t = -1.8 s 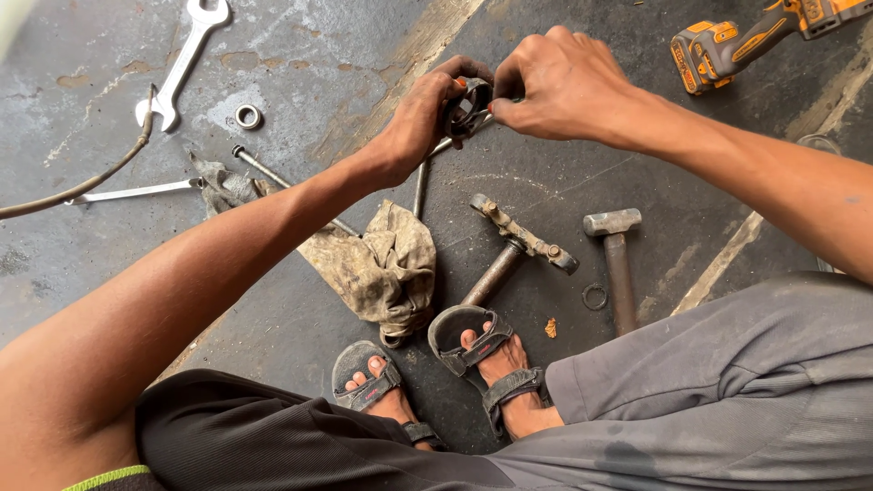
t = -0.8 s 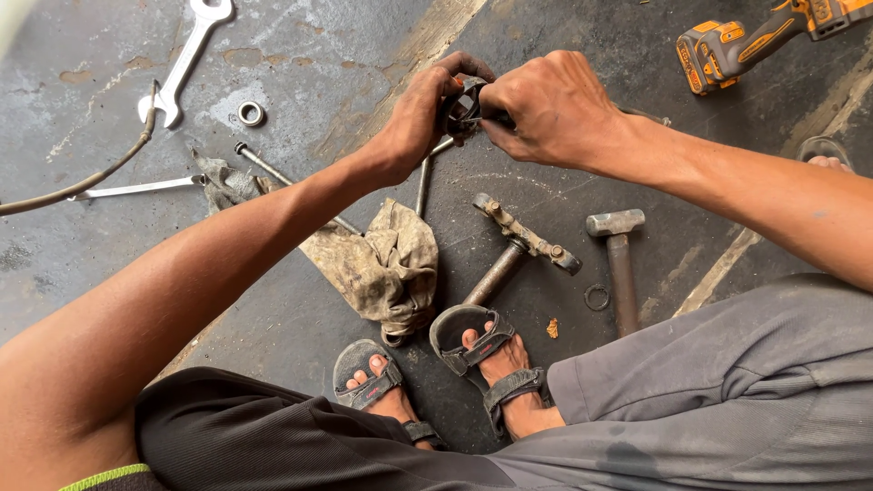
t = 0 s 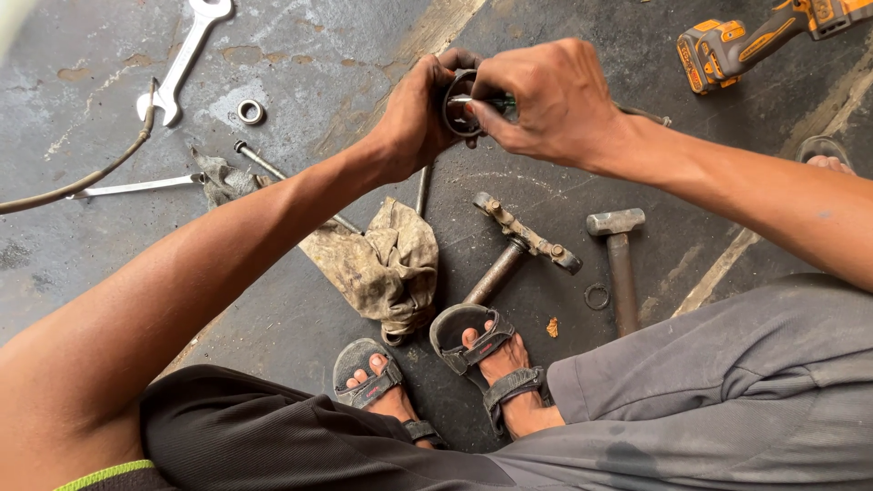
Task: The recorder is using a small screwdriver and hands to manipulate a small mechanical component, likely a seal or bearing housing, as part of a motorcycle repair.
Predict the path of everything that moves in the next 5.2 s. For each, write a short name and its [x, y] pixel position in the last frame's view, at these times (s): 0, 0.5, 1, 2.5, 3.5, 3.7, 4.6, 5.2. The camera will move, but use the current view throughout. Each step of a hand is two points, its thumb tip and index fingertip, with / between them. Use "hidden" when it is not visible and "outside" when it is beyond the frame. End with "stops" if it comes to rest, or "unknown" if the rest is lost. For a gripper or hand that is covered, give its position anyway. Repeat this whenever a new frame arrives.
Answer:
dark metal bearing ring: [464, 104] [460, 92] [460, 85] [469, 29] [413, 71] hidden hidden [357, 189]
small green-handled screwdriver: [499, 101] [520, 90] [493, 64] [528, 42] [529, 70] [534, 69] [535, 82] [524, 96]
left hand: [443, 66]/[483, 78] [433, 54]/[473, 64] [439, 49]/[468, 63] [479, 46]/[484, 10] [410, 57]/[430, 13] [395, 89]/[425, 48] [337, 162]/[366, 133] [355, 190]/[363, 152]
right hand: [471, 104]/[487, 102] [515, 89]/[521, 85] [499, 74]/[506, 61] [512, 51]/[503, 45] [519, 72]/[515, 59] [524, 72]/[522, 61] [528, 85]/[523, 70] [519, 103]/[513, 86]

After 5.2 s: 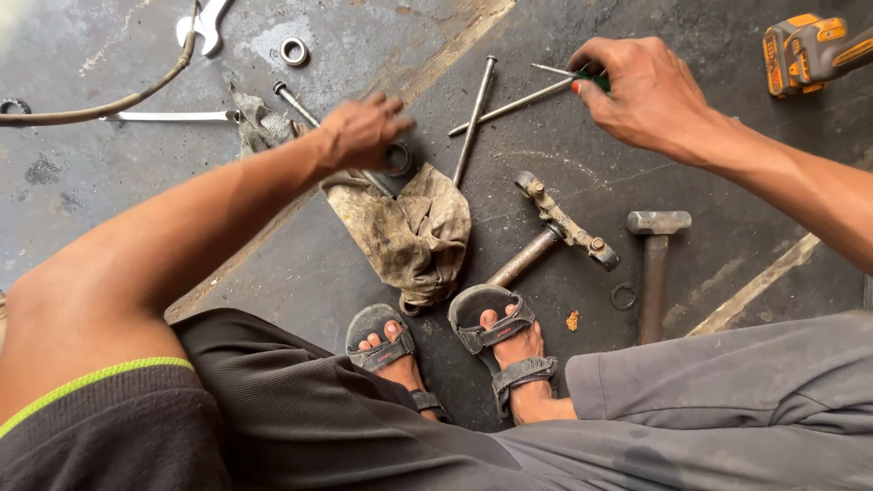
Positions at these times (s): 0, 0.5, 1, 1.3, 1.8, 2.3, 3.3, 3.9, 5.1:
dark metal bearing ring: [397, 158] [426, 131] [476, 135] [490, 134] [494, 128] [488, 123] [482, 113] [484, 111] [490, 118]
small green-handled screwdriver: [587, 78] [572, 92] [522, 117] [526, 128] [527, 127] [551, 104] [537, 113] [537, 120] [546, 117]
left hand: [395, 159]/[407, 122] [424, 112]/[434, 138] [466, 95]/[486, 136] [482, 92]/[491, 132] [481, 76]/[488, 115] [473, 66]/[482, 109] [464, 64]/[478, 92] [463, 62]/[477, 90] [476, 68]/[489, 89]
right hand: [580, 84]/[576, 66] [570, 101]/[565, 81] [539, 122]/[530, 108] [546, 134]/[550, 122] [544, 134]/[564, 127] [561, 114]/[571, 102] [533, 118]/[533, 107] [533, 128]/[539, 116] [537, 123]/[531, 114]

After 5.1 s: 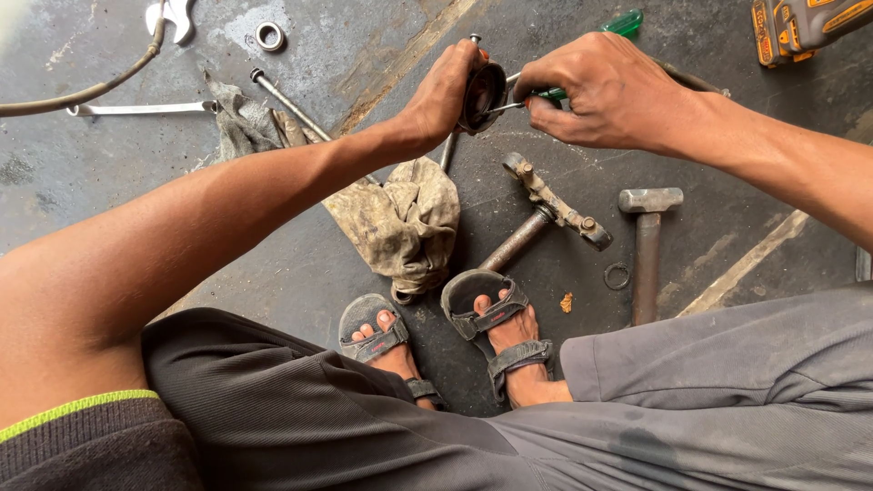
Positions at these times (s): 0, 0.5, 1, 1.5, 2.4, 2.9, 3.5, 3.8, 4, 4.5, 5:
dark metal bearing ring: [483, 98] [487, 97] [486, 92] [470, 87] [459, 101] [468, 104] [477, 115] [479, 116] stops
small green-handled screwdriver: [543, 97] [545, 100] [546, 93] [567, 73] [558, 129] [541, 88] [528, 106] [530, 113] [528, 112] [508, 125] [515, 124]
left hand: [467, 45]/[481, 68] [474, 46]/[486, 71] [469, 39]/[486, 62] [455, 33]/[472, 65] [443, 50]/[454, 86] [456, 55]/[487, 107] [469, 67]/[472, 109] [473, 69]/[477, 110] [478, 60]/[482, 104] [480, 62]/[490, 107] [480, 58]/[500, 116]
right hand: [533, 103]/[527, 93] [532, 106]/[521, 96] [536, 99]/[523, 101] [553, 84]/[550, 74] [582, 130]/[565, 137] [544, 96]/[546, 79] [531, 124]/[519, 106] [530, 130]/[520, 118] [529, 130]/[527, 120] [533, 142]/[526, 123] [538, 147]/[530, 122]

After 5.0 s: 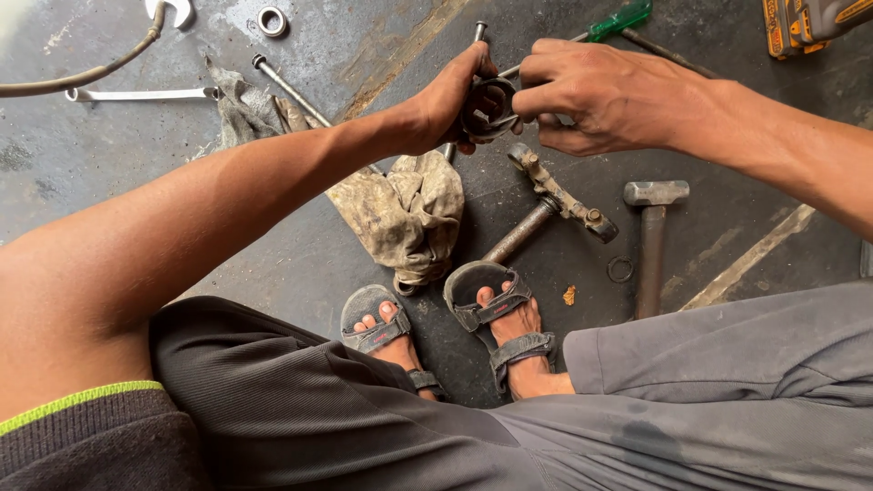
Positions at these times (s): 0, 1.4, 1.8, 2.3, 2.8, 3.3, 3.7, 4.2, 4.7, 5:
dark metal bearing ring: [488, 108] [493, 107] [490, 98] [481, 88] [482, 88] [490, 77] [479, 60] [487, 60] [497, 64] [503, 79]
small green-handled screwdriver: [518, 117] [548, 100] [547, 78] [560, 77] [539, 80] [569, 46] [575, 43] [572, 50] [578, 56] [567, 50]
left hand: [483, 50]/[502, 109] [489, 58]/[496, 94] [487, 45]/[486, 113] [470, 46]/[490, 101] [473, 44]/[487, 100] [497, 49]/[488, 64] [494, 95]/[473, 27] [503, 98]/[488, 28] [505, 104]/[505, 24] [509, 116]/[513, 19]
right hand: [541, 142]/[534, 116] [545, 131]/[533, 100] [550, 96]/[540, 68] [549, 89]/[540, 70] [529, 98]/[521, 71] [551, 59]/[561, 40] [566, 49]/[571, 31] [561, 62]/[566, 44] stops

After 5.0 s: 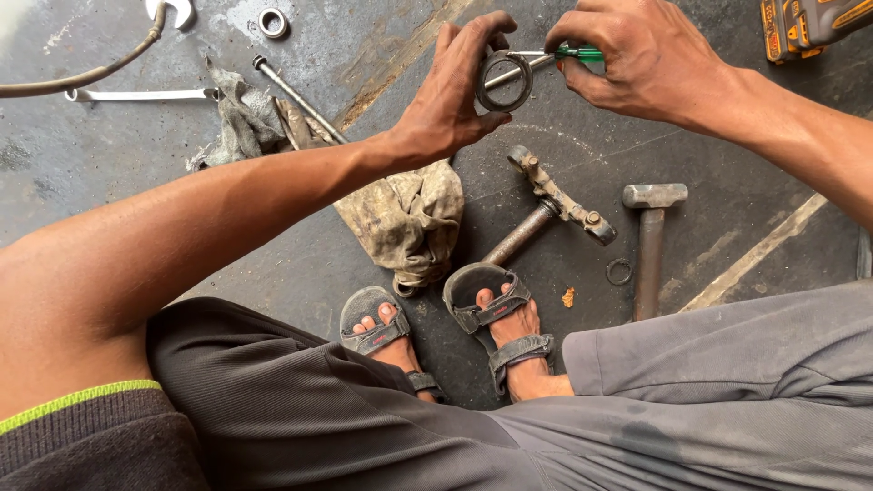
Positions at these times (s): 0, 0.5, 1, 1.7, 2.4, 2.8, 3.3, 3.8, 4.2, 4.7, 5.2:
dark metal bearing ring: [503, 82] [507, 89] [507, 94] [505, 87] [516, 85] [500, 95] [476, 96] [500, 102] [511, 110] [512, 110] [505, 107]
small green-handled screwdriver: [567, 53] [560, 59] [552, 59] [564, 55] [558, 55] [554, 75] [560, 74] [544, 82] [545, 78] [550, 87] [553, 76]
left hand: [510, 118]/[513, 22] [508, 126]/[522, 34] [506, 130]/[522, 41] [503, 120]/[518, 29] [512, 117]/[525, 23] [502, 129]/[507, 36] [492, 125]/[481, 53] [513, 133]/[516, 56] [519, 135]/[514, 68] [524, 136]/[509, 68] [518, 137]/[505, 66]
right hand: [562, 64]/[565, 49] [559, 73]/[550, 51] [556, 74]/[543, 51] [560, 68]/[554, 46] [555, 70]/[548, 47] [556, 93]/[544, 72] [562, 89]/[554, 65] [568, 82]/[554, 72] [575, 71]/[546, 64] [571, 79]/[552, 68] [573, 74]/[559, 57]

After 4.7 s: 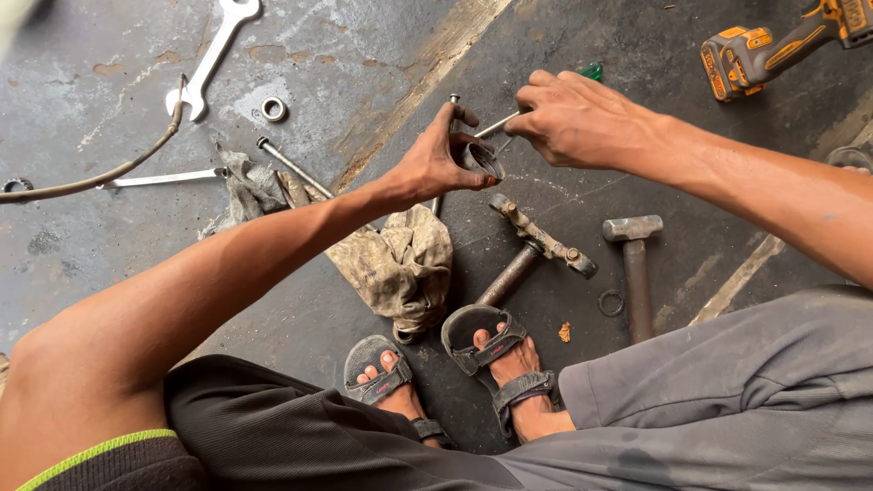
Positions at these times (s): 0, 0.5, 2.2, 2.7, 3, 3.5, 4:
dark metal bearing ring: [482, 161] [474, 159] hidden hidden hidden [509, 161] [493, 158]

